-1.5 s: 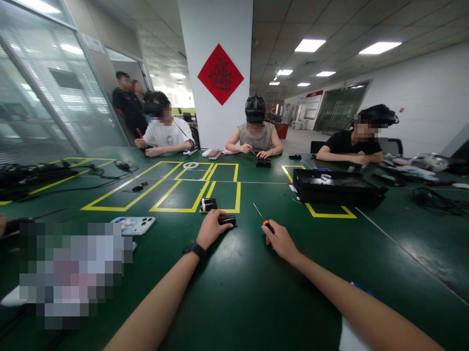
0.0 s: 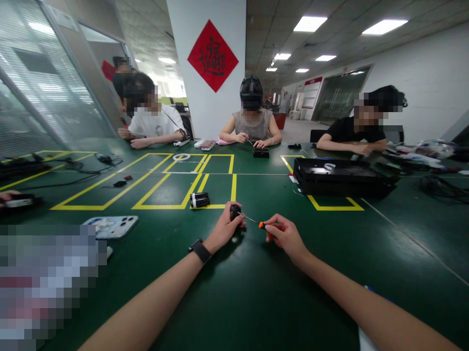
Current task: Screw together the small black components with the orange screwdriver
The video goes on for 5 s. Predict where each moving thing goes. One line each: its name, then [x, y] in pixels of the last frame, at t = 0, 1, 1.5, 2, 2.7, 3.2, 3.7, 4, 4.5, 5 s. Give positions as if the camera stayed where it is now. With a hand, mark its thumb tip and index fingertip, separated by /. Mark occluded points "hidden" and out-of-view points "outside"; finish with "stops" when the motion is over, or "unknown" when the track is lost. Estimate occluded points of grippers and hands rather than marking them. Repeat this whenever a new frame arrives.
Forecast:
left hand: [243, 215]/[242, 207] [241, 211]/[243, 211] [242, 213]/[243, 212] [245, 218]/[243, 215] stops

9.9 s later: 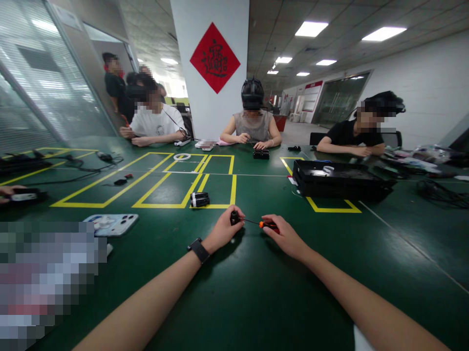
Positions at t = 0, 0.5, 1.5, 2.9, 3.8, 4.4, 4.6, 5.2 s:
small black cylindrical component: [234, 218] [234, 218] [235, 218] [241, 230] [239, 232] [233, 223] [231, 220] [235, 221]
orange and black screwdriver: [264, 224] [264, 224] [264, 224] [269, 241] [271, 241] [266, 226] stops
left hand: [243, 222]/[243, 216] [243, 221]/[243, 215] [244, 222]/[244, 216] [245, 210]/[248, 221] [243, 212]/[245, 220] [244, 214]/[241, 216] [240, 212]/[238, 207] [244, 217]/[243, 214]
right hand: [267, 228]/[262, 222] [269, 226]/[263, 225] [268, 228]/[263, 223] [266, 242]/[264, 237] [269, 245]/[264, 239] [271, 227]/[266, 222] [265, 232]/[264, 225] [267, 228]/[262, 222]

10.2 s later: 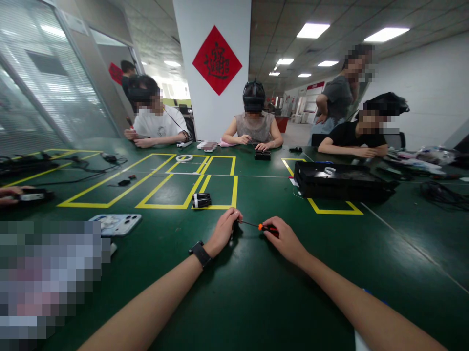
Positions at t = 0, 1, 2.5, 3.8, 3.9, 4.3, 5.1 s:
left hand: [239, 212]/[243, 220] [238, 212]/[242, 220] [238, 212]/[243, 219] [246, 224]/[242, 219] stops

